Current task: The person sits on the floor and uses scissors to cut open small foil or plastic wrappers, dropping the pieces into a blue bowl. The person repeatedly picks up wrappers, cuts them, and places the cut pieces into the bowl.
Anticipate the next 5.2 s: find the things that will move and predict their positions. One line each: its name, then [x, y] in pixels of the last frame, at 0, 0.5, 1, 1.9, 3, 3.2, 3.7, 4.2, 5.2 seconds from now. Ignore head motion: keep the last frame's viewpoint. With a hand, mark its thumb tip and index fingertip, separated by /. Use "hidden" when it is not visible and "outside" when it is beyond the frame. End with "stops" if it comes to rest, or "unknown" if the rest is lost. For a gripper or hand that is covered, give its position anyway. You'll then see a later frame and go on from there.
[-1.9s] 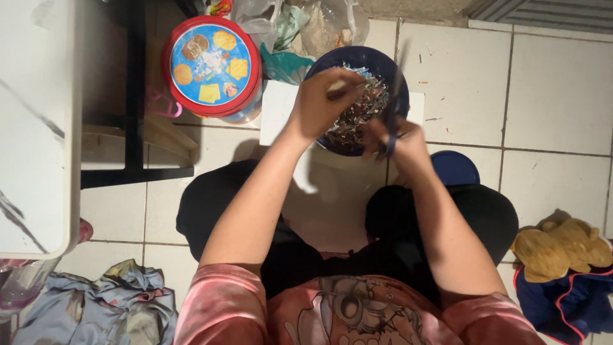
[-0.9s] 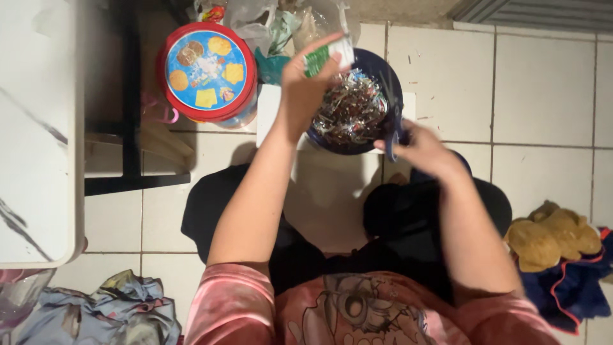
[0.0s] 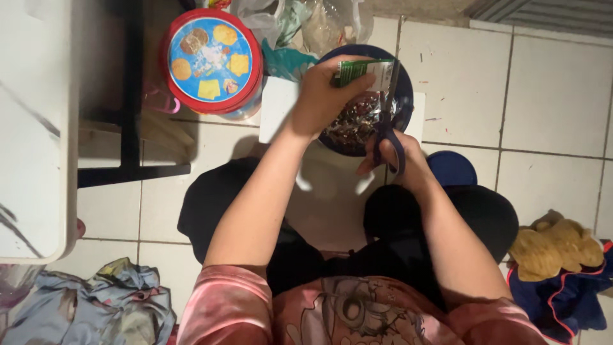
left hand: [371, 77]/[373, 63] [373, 81]/[375, 65] [375, 88]/[376, 70] [377, 90]/[376, 71] [376, 91]/[372, 64] [375, 89]/[370, 62] [371, 82]/[363, 57] [373, 83]/[367, 57] [373, 87]/[372, 71]
right hand: [387, 139]/[370, 146] [378, 140]/[376, 153] [380, 136]/[377, 152] [380, 135]/[376, 151] [378, 134]/[374, 153] [376, 134]/[375, 154] [376, 136]/[369, 154] [371, 140]/[371, 156] [372, 139]/[365, 156]

